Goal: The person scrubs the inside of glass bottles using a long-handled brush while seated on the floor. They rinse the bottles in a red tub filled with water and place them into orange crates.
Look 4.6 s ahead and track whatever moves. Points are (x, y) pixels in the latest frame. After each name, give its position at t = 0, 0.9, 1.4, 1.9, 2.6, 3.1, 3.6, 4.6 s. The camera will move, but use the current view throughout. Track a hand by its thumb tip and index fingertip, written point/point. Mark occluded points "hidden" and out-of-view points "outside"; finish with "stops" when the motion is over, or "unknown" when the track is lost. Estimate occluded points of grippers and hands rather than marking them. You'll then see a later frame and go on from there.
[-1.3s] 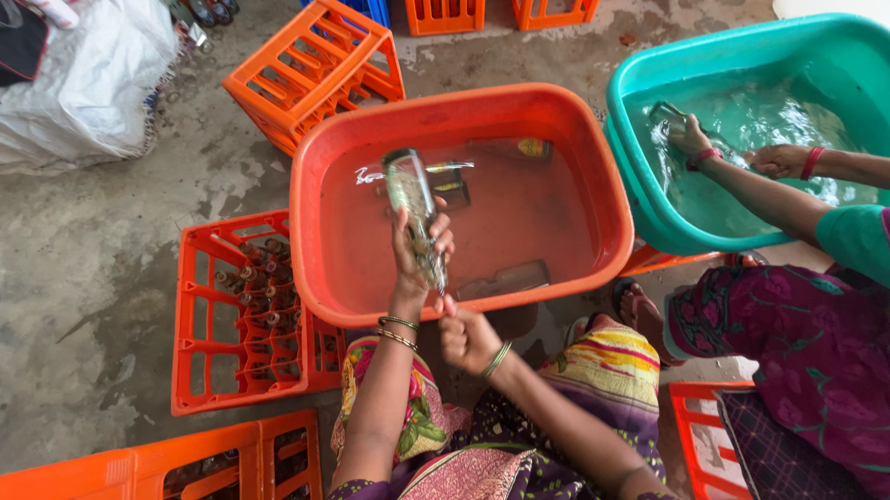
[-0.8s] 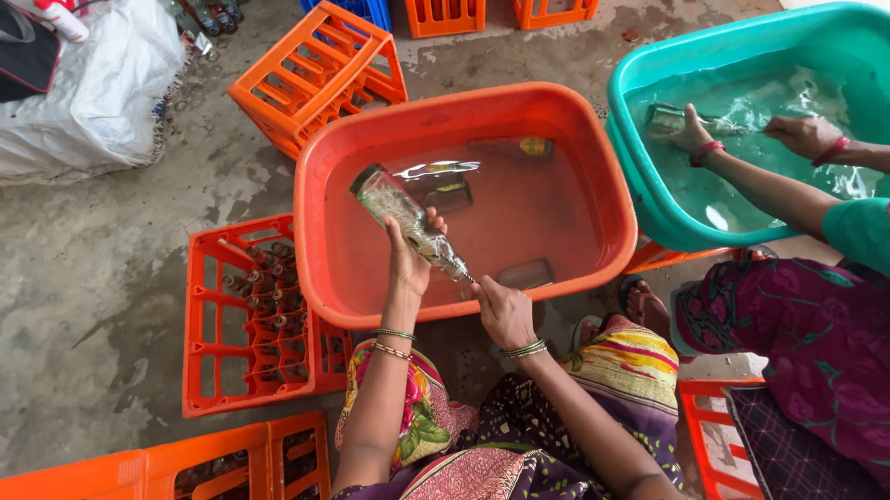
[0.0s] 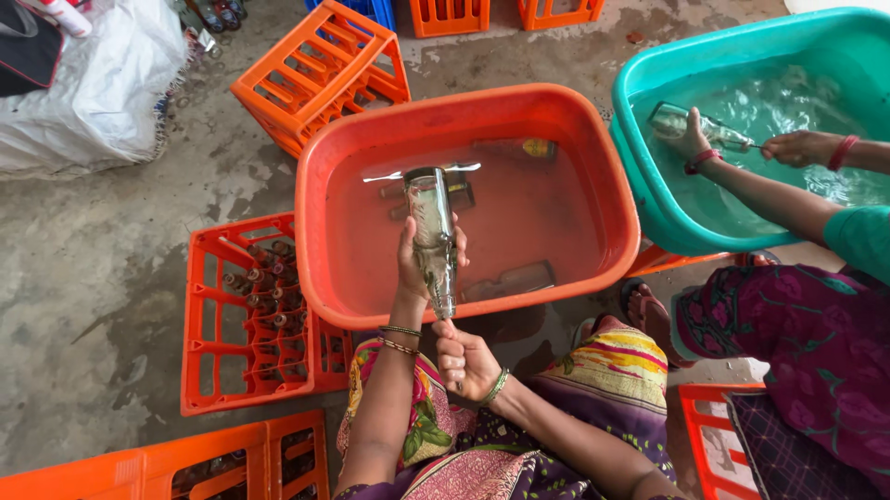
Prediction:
clear glass bottle with yellow label: (432, 229) (417, 211) (402, 215) (386, 214) (430, 186) (395, 218) (394, 207) (416, 194)
long-handled bottle brush: (444, 306) (444, 279) (443, 277) (430, 276) (468, 253) (465, 250) (452, 273) (453, 261)
left hand: (405, 217)/(451, 216) (426, 221)/(433, 210) (427, 221)/(420, 218) (408, 216)/(406, 219) (410, 211)/(424, 195) (419, 209)/(421, 208) (420, 247)/(437, 193) (424, 209)/(434, 195)
right hand: (448, 317)/(448, 326) (450, 293)/(450, 298) (446, 284)/(445, 296) (437, 283)/(441, 302) (483, 264)/(490, 285) (471, 260)/(485, 263) (462, 281)/(470, 304) (458, 268)/(461, 290)

